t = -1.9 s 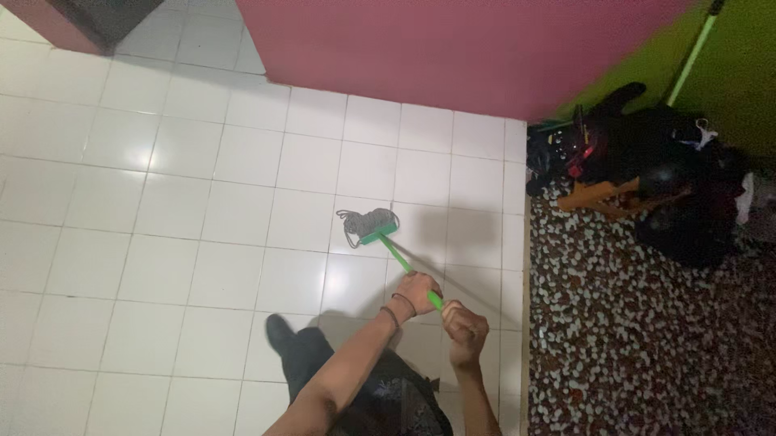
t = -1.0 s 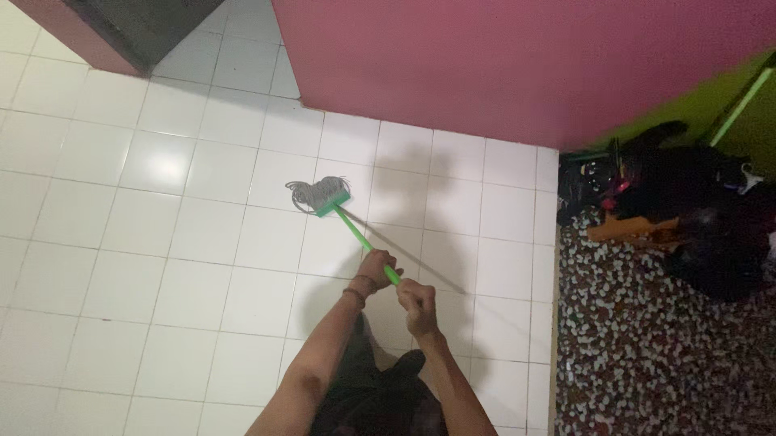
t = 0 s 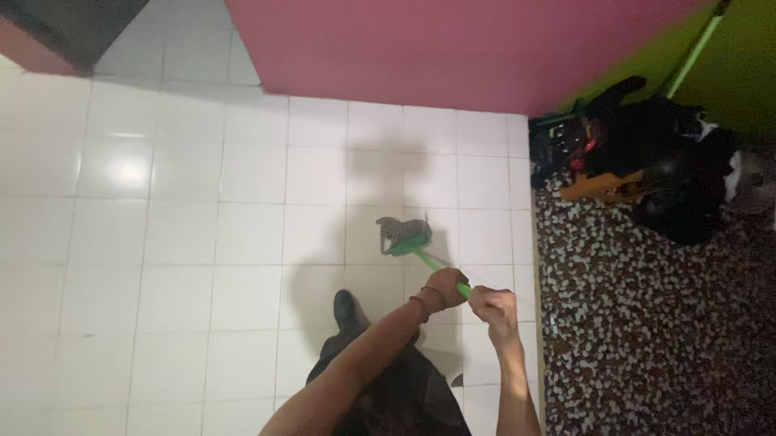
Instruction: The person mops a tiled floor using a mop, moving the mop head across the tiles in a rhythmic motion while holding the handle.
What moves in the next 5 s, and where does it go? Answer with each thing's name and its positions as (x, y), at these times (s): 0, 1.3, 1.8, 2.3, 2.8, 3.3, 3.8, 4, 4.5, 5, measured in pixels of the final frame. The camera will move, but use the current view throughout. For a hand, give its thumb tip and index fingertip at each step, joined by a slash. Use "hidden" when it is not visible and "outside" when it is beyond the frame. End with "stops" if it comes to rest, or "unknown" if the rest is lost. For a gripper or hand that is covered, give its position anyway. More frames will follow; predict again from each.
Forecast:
green-handled string mop: (423, 256) (225, 258) (303, 256) (410, 263) (469, 265) (525, 279) (566, 281) (575, 280) (570, 265) (586, 255)
left hand: (468, 293)/(461, 291) (300, 273)/(293, 278) (384, 278)/(374, 283) (459, 282)/(449, 285) (513, 293)/(503, 293) (558, 317)/(548, 316) (572, 327)/(565, 326) (588, 334)/(580, 333) (584, 329)/(569, 317) (596, 314)/(585, 308)
right hand: (482, 314)/(488, 315) (298, 300)/(302, 300) (391, 305)/(400, 305) (448, 302)/(462, 310) (523, 311)/(535, 319) (575, 339)/(583, 345) (617, 346)/(618, 357) (621, 351)/(622, 364) (629, 355)/(634, 359) (651, 338)/(647, 339)

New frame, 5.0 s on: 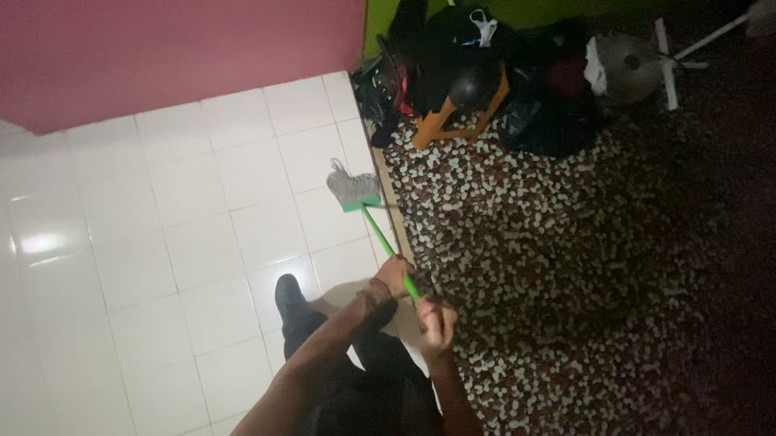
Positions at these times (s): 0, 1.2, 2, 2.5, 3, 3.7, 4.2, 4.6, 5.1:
green-handled string mop: (378, 234) (374, 258) (345, 240) (332, 266) (298, 248) (261, 298) (240, 272) (241, 317) (218, 283)
left hand: (418, 288)/(411, 284) (432, 278)/(413, 283) (401, 274)/(390, 273) (386, 275)/(378, 281) (355, 271)/(346, 280) (325, 318)/(319, 317) (307, 301)/(301, 306) (303, 322)/(295, 333) (282, 301)/(274, 310)
right hand: (426, 317)/(428, 317) (441, 301)/(450, 313) (409, 304)/(418, 316) (377, 306)/(384, 315) (346, 317)/(354, 325) (287, 368)/(296, 371) (281, 362)/(288, 367) (256, 383)/(261, 388) (234, 368)/(247, 371)

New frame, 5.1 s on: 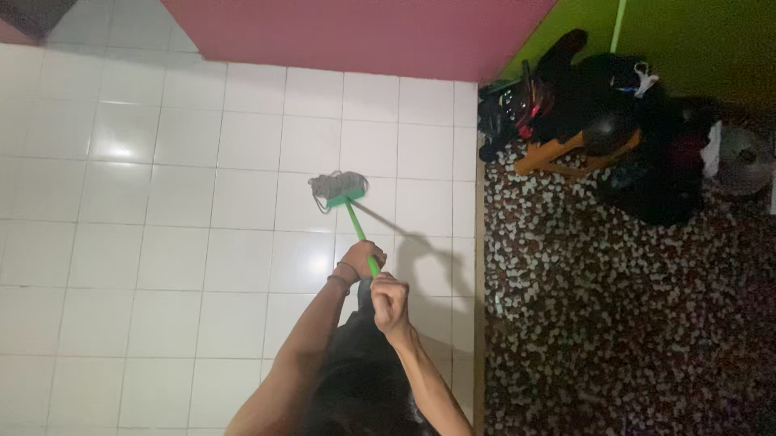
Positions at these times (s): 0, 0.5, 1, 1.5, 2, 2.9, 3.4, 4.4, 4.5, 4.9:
green-handled string mop: (355, 222) (352, 253) (329, 236) (300, 221) (265, 243) (249, 252) (244, 209) (234, 211) (221, 205) (179, 194)
left hand: (385, 261)/(375, 266) (390, 274)/(378, 280) (367, 274)/(363, 274) (350, 264)/(346, 265) (324, 265)/(318, 270) (312, 268)/(307, 273) (305, 239)/(300, 241) (297, 228)/(290, 238) (288, 227)/(283, 238) (259, 228)/(254, 234)
right hand: (376, 292)/(382, 299) (379, 291)/(383, 305) (356, 298)/(364, 307) (336, 281)/(339, 294) (283, 285)/(292, 290) (282, 274)/(290, 290) (273, 254)/(277, 257) (251, 235)/(260, 241) (237, 238)/(251, 245) (206, 243)/(217, 250)

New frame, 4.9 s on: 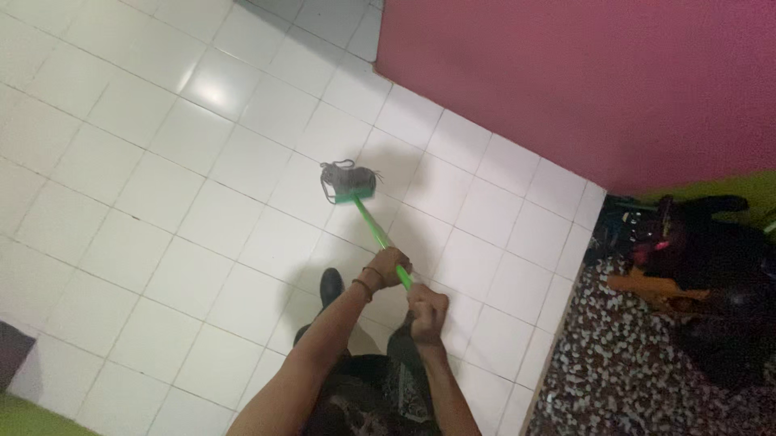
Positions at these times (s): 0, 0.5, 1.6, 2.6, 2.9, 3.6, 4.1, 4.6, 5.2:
green-handled string mop: (371, 223) (344, 252) (345, 245) (319, 223) (341, 251) (327, 234) (322, 214) (370, 241) (353, 247)
left hand: (410, 269)/(401, 271) (391, 270)/(382, 275) (391, 265)/(383, 272) (360, 256)/(353, 259) (383, 268)/(380, 262) (368, 266)/(365, 268) (377, 251)/(369, 244) (421, 263)/(419, 255) (407, 266)/(398, 268)
right hand: (420, 302)/(421, 309) (379, 279)/(383, 297) (377, 284)/(381, 297) (359, 283)/(362, 291) (370, 275)/(375, 288) (370, 288)/(375, 294) (382, 267)/(378, 275) (427, 274)/(429, 287) (408, 287)/(408, 295)

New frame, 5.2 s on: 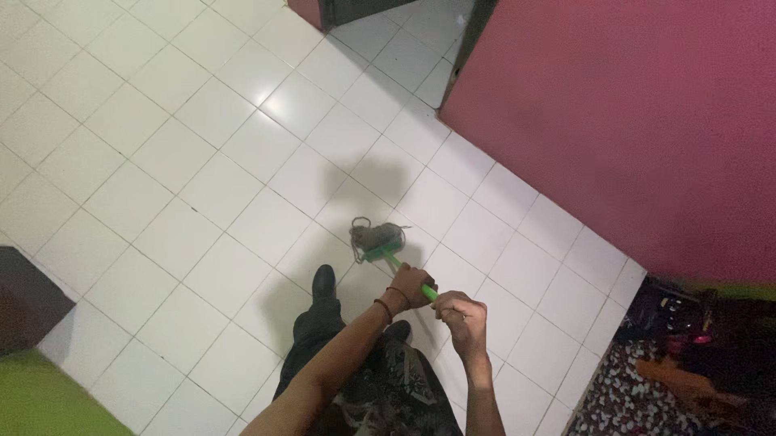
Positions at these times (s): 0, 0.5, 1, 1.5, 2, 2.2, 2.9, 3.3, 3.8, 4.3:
green-handled string mop: (394, 262) (326, 210) (305, 189) (351, 231) (390, 263) (378, 259) (323, 208) (321, 205) (362, 243) (375, 251)
left hand: (437, 296)/(427, 295) (376, 257)/(369, 258) (355, 241)/(348, 241) (402, 263)/(393, 268) (417, 299)/(408, 300) (416, 294)/(408, 292) (367, 255)/(362, 255) (370, 254)/(360, 253) (415, 284)/(405, 285) (415, 293)/(405, 294)
right hand: (446, 308)/(443, 317) (385, 278)/(383, 280) (350, 256)/(350, 265) (389, 270)/(387, 286) (400, 286)/(402, 303) (408, 294)/(409, 302) (365, 274)/(363, 280) (365, 273)/(359, 279) (411, 300)/(406, 311) (412, 302)/(407, 306)

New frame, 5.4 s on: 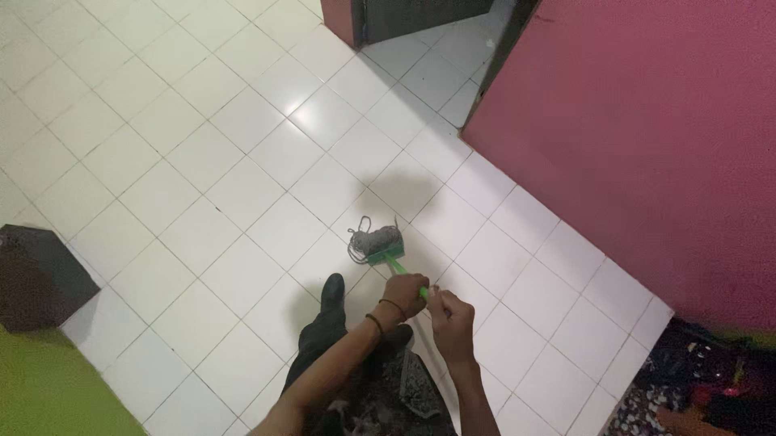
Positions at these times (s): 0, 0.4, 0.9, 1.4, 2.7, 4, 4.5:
green-handled string mop: (395, 265) (378, 251) (343, 219) (337, 221) (320, 186) (325, 188) (333, 211)
left hand: (428, 295)/(425, 290) (406, 275)/(403, 282) (375, 247)/(370, 251) (378, 248)/(371, 254) (357, 220)/(350, 226) (368, 218)/(360, 226) (368, 231)/(362, 239)
right hand: (431, 288)/(436, 309) (400, 282)/(398, 289) (368, 260)/(367, 261) (368, 257)/(375, 274) (340, 223)/(345, 237) (348, 223)/(354, 242) (343, 232)/(344, 240)

